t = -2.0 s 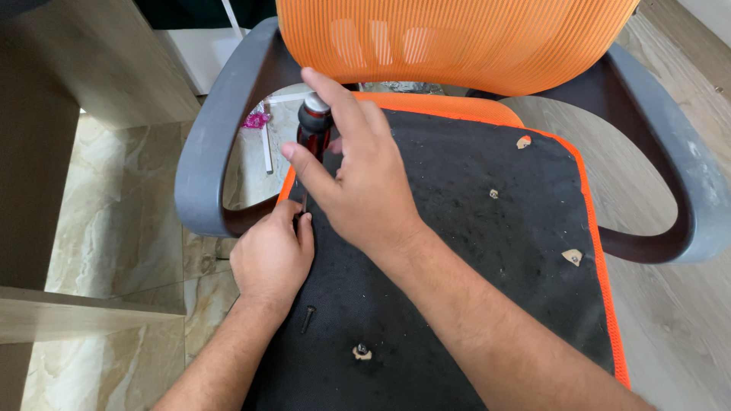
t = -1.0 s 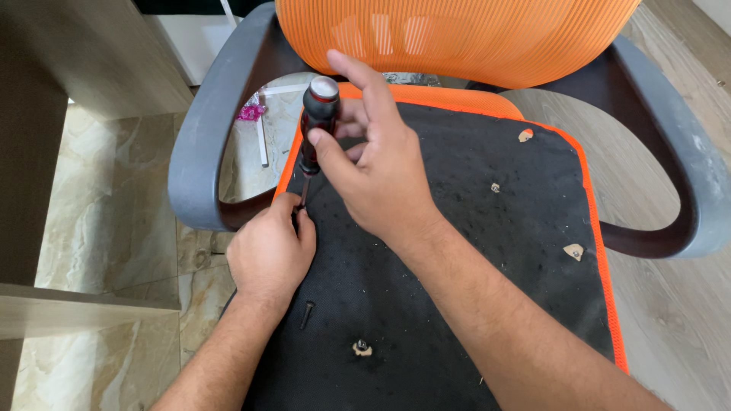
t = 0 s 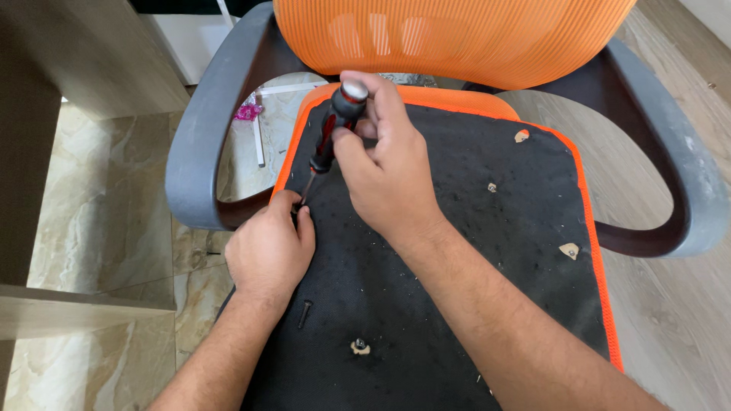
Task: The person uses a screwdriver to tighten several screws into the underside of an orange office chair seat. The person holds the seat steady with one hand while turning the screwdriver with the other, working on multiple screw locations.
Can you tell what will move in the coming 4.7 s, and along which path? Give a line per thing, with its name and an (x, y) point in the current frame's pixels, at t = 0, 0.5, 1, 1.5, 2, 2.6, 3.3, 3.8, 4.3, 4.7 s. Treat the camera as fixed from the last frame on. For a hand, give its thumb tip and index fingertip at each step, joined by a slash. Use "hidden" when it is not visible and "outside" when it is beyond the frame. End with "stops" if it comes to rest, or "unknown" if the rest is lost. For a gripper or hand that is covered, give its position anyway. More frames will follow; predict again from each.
right hand: (338, 133)/(345, 79) (320, 136)/(330, 105) (312, 133)/(324, 119) (309, 141)/(315, 114) (326, 139)/(339, 85) (332, 125)/(341, 85) (341, 122)/(348, 78) (336, 119)/(354, 91) (328, 112)/(331, 65) (323, 122)/(328, 83)

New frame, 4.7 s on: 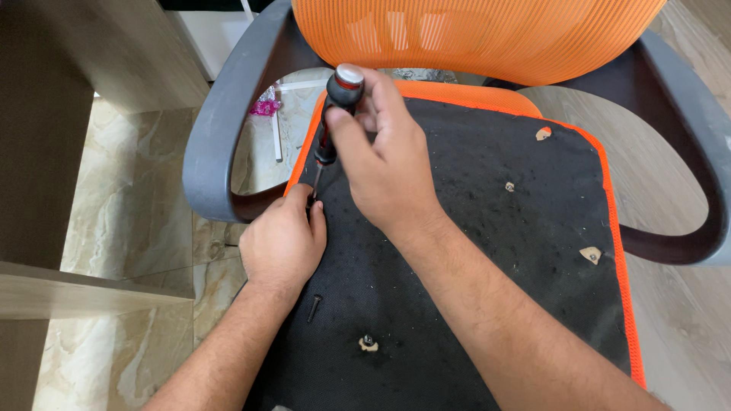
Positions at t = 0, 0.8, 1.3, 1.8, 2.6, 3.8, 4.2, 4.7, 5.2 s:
red and black screwdriver: (333, 121) (342, 122) (344, 124) (347, 123) (351, 123) (353, 122) (352, 121) (355, 122) (354, 130)
right hand: (337, 117)/(343, 76) (346, 104)/(357, 76) (344, 117)/(354, 91) (345, 122)/(367, 73) (349, 119)/(358, 79) (341, 125)/(368, 68) (346, 124)/(366, 80) (351, 122)/(381, 78) (347, 120)/(378, 85)

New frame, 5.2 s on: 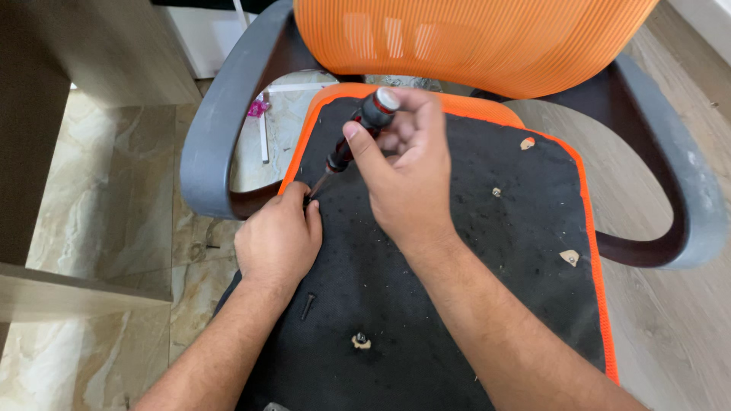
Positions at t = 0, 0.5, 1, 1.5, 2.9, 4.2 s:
red and black screwdriver: (356, 137) (356, 131) (362, 135) (365, 137) (341, 128) (351, 144)
right hand: (351, 127)/(380, 96) (357, 134)/(380, 93) (366, 131)/(376, 98) (358, 134)/(369, 117) (350, 132)/(355, 79) (349, 135)/(362, 124)

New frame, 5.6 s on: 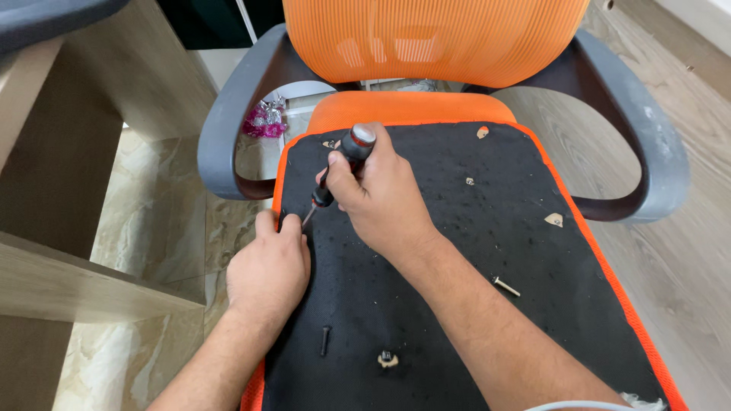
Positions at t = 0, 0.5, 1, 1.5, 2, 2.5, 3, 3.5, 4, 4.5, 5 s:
red and black screwdriver: (340, 169) (324, 166) (316, 166) (314, 156) (313, 151) (326, 147) (338, 148) (343, 153) (336, 167) (339, 171) (333, 170)
left hand: (305, 239)/(290, 231) (313, 232)/(302, 223) (310, 234)/(306, 217) (313, 229)/(310, 215) (314, 231)/(311, 217) (313, 228)/(314, 211) (319, 224)/(314, 217) (317, 224)/(315, 214) (320, 223)/(312, 219) (319, 233)/(317, 215) (325, 233)/(320, 216)
right hand: (333, 158)/(347, 149) (319, 165)/(345, 133) (313, 168)/(344, 117) (313, 148)/(325, 104) (318, 140)/(337, 127) (339, 133)/(334, 117) (321, 148)/(333, 118) (314, 165)/(330, 164) (295, 185)/(320, 168) (320, 195)/(340, 176) (312, 182)/(331, 129)

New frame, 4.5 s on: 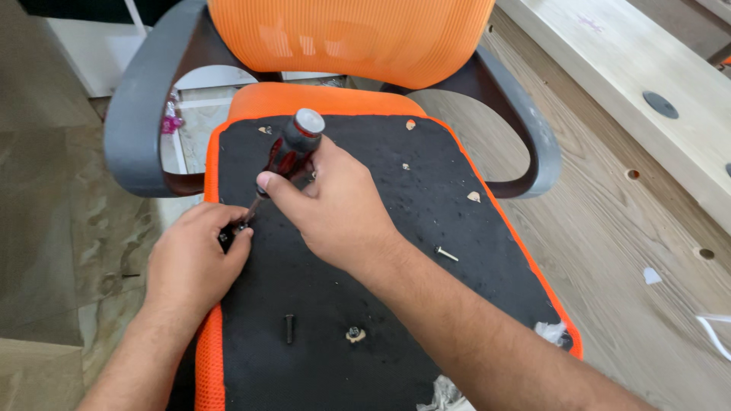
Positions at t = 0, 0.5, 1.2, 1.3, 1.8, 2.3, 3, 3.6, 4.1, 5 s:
red and black screwdriver: (284, 155) (287, 149) (295, 152) (292, 147) (279, 142) (281, 138) (290, 139) (281, 137) (274, 135) (269, 139)
right hand: (266, 180)/(283, 161) (265, 161)/(283, 107) (264, 170)/(309, 146) (258, 161)/(293, 132) (266, 155)/(275, 118) (268, 153)/(278, 144) (282, 149)/(288, 118) (272, 157)/(285, 135) (266, 145)/(277, 124) (265, 150)/(283, 122)

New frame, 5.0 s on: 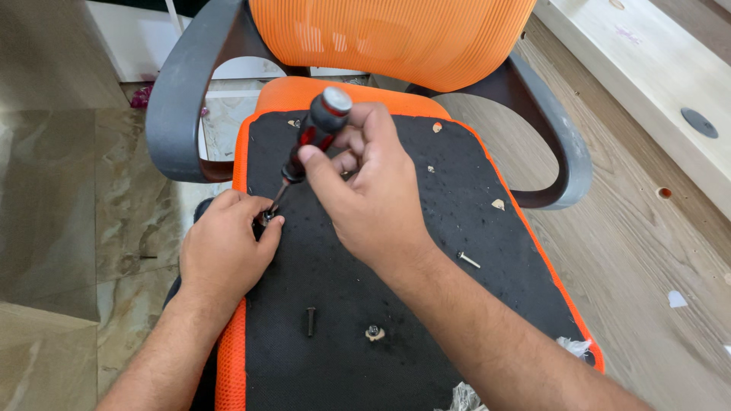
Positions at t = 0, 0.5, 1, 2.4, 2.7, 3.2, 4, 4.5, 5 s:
red and black screwdriver: (312, 139) (316, 140) (325, 141) (335, 146) (329, 150) (326, 140) (326, 141) (322, 143) (329, 143)
right hand: (308, 150)/(325, 124) (322, 143)/(328, 109) (335, 138)/(347, 108) (312, 158)/(326, 144) (319, 165)/(324, 118) (308, 165)/(323, 124) (303, 165)/(317, 127) (308, 165)/(320, 143) (316, 163)/(327, 149)

